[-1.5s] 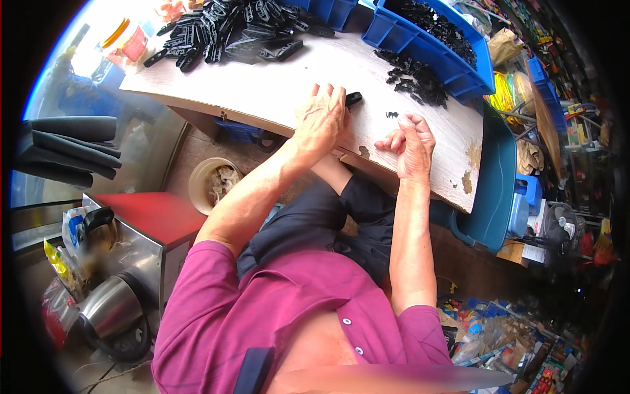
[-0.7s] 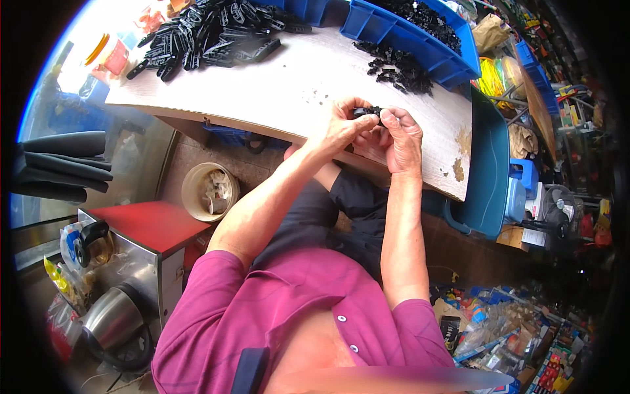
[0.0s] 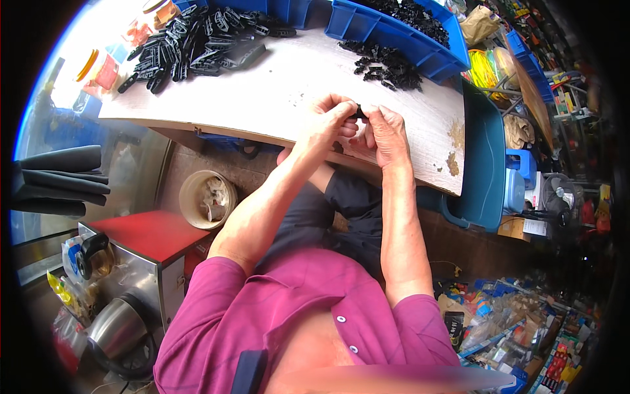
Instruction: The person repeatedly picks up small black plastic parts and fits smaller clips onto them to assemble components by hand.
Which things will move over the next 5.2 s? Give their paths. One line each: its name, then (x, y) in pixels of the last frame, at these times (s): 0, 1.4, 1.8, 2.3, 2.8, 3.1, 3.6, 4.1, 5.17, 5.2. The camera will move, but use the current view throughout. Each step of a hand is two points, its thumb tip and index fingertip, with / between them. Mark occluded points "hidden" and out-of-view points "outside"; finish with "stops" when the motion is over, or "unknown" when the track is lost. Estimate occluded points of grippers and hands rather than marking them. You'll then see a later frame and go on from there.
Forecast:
small black clip: hidden (389, 121) (383, 109) (380, 114) (384, 115) (383, 115) (388, 111) (384, 112) hidden hidden
long black plastic part: hidden hidden hidden hidden (212, 64) (210, 71) (308, 100) (370, 120) stops
left hand: (350, 102)/(352, 106) (383, 113)/(380, 115) (376, 107)/(376, 107) (366, 112)/(365, 105) (220, 64)/(209, 57) (213, 81)/(209, 71) (306, 111)/(302, 99) (368, 122)/(369, 112) (370, 114)/(369, 112) (371, 115)/(369, 114)
right hand: (364, 106)/(361, 119) (392, 108)/(391, 111) (384, 114)/(385, 108) (388, 115)/(389, 114) (393, 115)/(393, 117) (393, 115)/(392, 117) (400, 113)/(397, 113) (396, 117)/(394, 114) (381, 116)/(378, 123) (381, 116)/(377, 124)

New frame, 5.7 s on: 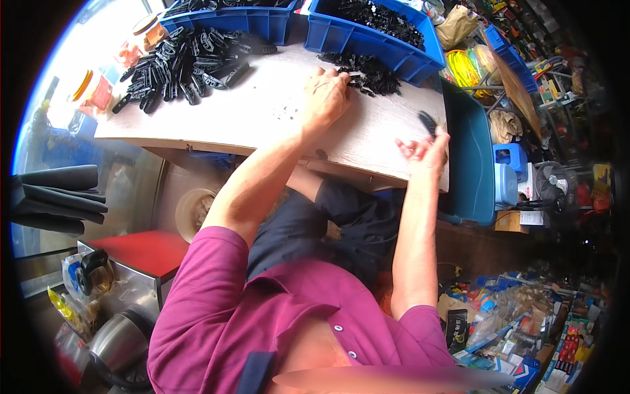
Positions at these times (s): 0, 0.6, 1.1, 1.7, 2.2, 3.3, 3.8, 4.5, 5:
long black plastic part: hidden (235, 75) (235, 75) (236, 71) (272, 88) (322, 115) (334, 119) (359, 132) (360, 130)
left hand: (345, 90)/(344, 81) (361, 113)/(359, 116) (348, 112)/(348, 112) (239, 65)/(230, 66) (269, 91)/(268, 78) (320, 123)/(316, 116) (335, 126)/(331, 113) (362, 122)/(362, 123) (357, 121)/(356, 122)
right hand: (441, 130)/(425, 135) (372, 114)/(370, 112) (358, 120)/(360, 114) (366, 121)/(368, 121) (367, 120)/(368, 119) (375, 122)/(374, 123) (377, 117)/(374, 116) (372, 123)/(372, 122) (369, 121)/(365, 131)

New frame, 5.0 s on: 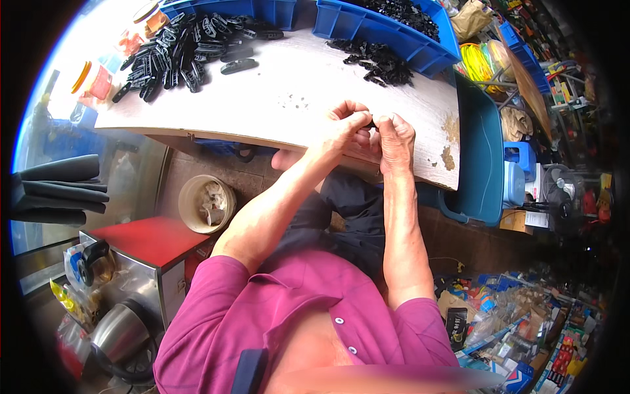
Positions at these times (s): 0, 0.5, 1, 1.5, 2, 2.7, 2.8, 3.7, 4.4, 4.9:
long black plastic part: (370, 123) (403, 117) hidden hidden hidden hidden hidden hidden hidden hidden
long black plastic part: (239, 66) (239, 66) (239, 66) (239, 66) (239, 66) (331, 105) (345, 111) (355, 116) (356, 114) (348, 111)
small black clip: hidden hidden (359, 82) (374, 103) (353, 119) (361, 104) (359, 108) hidden hidden hidden
left hand: (368, 113)/(367, 114) (342, 61)/(342, 57) (356, 91)/(352, 88) (367, 111)/(365, 106) (337, 114)/(333, 97) (327, 108)/(326, 98) (344, 116)/(344, 105) (352, 101)/(347, 107) (355, 100)/(349, 105) (344, 102)/(341, 104)
right hand: (380, 113)/(375, 124) (416, 119)/(408, 134) (427, 113)/(420, 114) (378, 108)/(377, 104) (363, 117)/(365, 116) (373, 107)/(371, 105) (370, 110)/(369, 109) (365, 107)/(367, 106) (367, 105)/(367, 105) (354, 103)/(353, 112)

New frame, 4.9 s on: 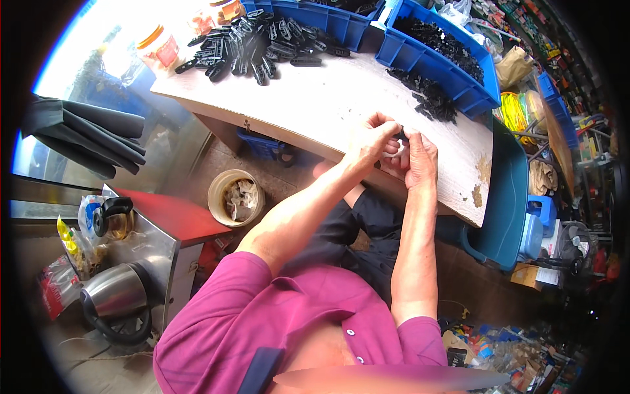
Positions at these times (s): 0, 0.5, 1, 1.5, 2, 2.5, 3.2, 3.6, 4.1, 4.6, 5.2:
long black plastic part: (400, 134) (427, 141) (495, 163) hidden hidden hidden hidden hidden hidden hidden hidden
long black plastic part: (306, 62) (306, 62) (345, 82) (365, 101) (360, 101) (360, 101) (360, 101) (366, 114) (397, 140) (405, 146) (399, 145)
small black clip: hidden hidden hidden hidden (427, 117) (407, 131) (403, 136) (410, 134) (408, 137) hidden hidden
left hand: (397, 126)/(393, 127) (353, 87)/(348, 75) (334, 86)/(343, 79) (359, 102)/(365, 97) (390, 134)/(385, 126) (406, 124)/(405, 128) (377, 113)/(369, 98) (364, 120)/(367, 109) (408, 148)/(406, 139) (405, 138)/(405, 140) (397, 134)/(397, 138)
right hand: (405, 129)/(402, 137) (440, 143)/(432, 154) (463, 146)/(460, 149) (433, 117)/(437, 116) (429, 123)/(433, 125) (408, 136)/(410, 134) (412, 140)/(415, 139) (419, 140)/(420, 137) (416, 141)/(419, 140) (416, 141)/(416, 140) (408, 137)/(401, 145)

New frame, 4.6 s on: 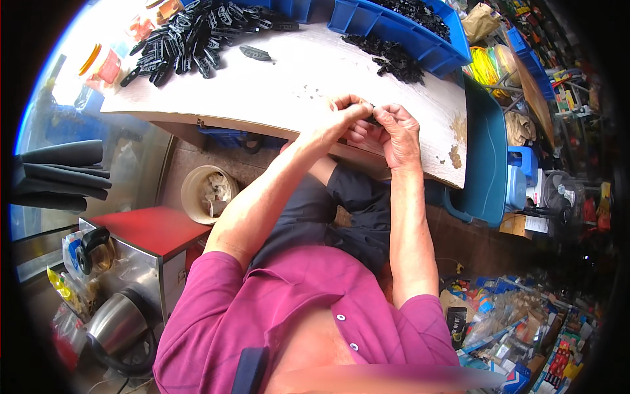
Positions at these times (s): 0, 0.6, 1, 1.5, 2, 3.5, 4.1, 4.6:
long black plastic part: (256, 53) (256, 53) (256, 53) (256, 53) (256, 53) (300, 77) (332, 100) (369, 101)
small black clip: hidden hidden hidden hidden (387, 95) (401, 109) (398, 112) (391, 104)
left hand: (369, 108)/(370, 109) (359, 105)/(360, 109) (362, 101)/(364, 103) (373, 74)/(370, 69) (378, 102)/(376, 99) (305, 81)/(301, 76) (327, 104)/(323, 94) (364, 112)/(361, 99)
right hand: (381, 109)/(381, 108) (372, 107)/(366, 116) (384, 103)/(368, 113) (483, 131)/(468, 133) (404, 109)/(403, 107) (412, 112)/(409, 113) (409, 113)/(407, 113) (403, 109)/(399, 105)

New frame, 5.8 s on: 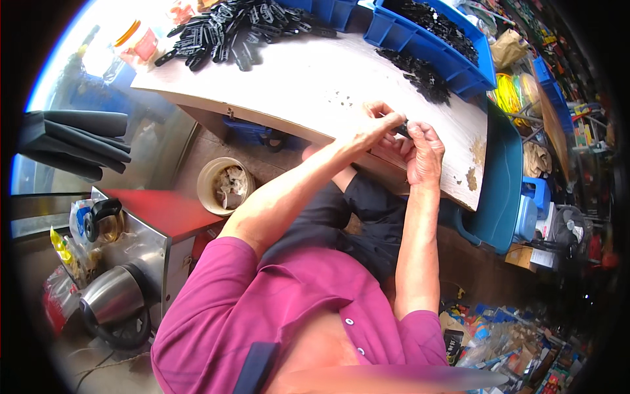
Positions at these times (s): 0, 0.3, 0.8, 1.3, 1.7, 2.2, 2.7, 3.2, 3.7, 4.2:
long black plastic part: (401, 128) (397, 122) (401, 133) (481, 146) hidden hidden hidden hidden hidden hidden
long black plastic part: hidden hidden hidden (281, 55) (320, 72) (330, 79) stops
small black clip: hidden hidden hidden hidden hidden hidden hidden (424, 110) (403, 115) (398, 118)
left hand: (399, 119)/(397, 120) (394, 113)/(392, 115) (372, 113)/(360, 95) (276, 65)/(276, 52) (312, 77)/(312, 63) (325, 85)/(325, 64) (325, 84)/(318, 64) (341, 107)/(344, 96) (398, 114)/(399, 113) (393, 111)/(391, 111)
right hand: (411, 125)/(411, 123) (410, 119)/(406, 124) (419, 127)/(412, 140) (491, 153)/(478, 156) (441, 111)/(441, 115) (427, 96)/(431, 98) (424, 101)/(427, 102) (430, 114)/(429, 122) (414, 112)/(402, 123) (404, 119)/(406, 117)

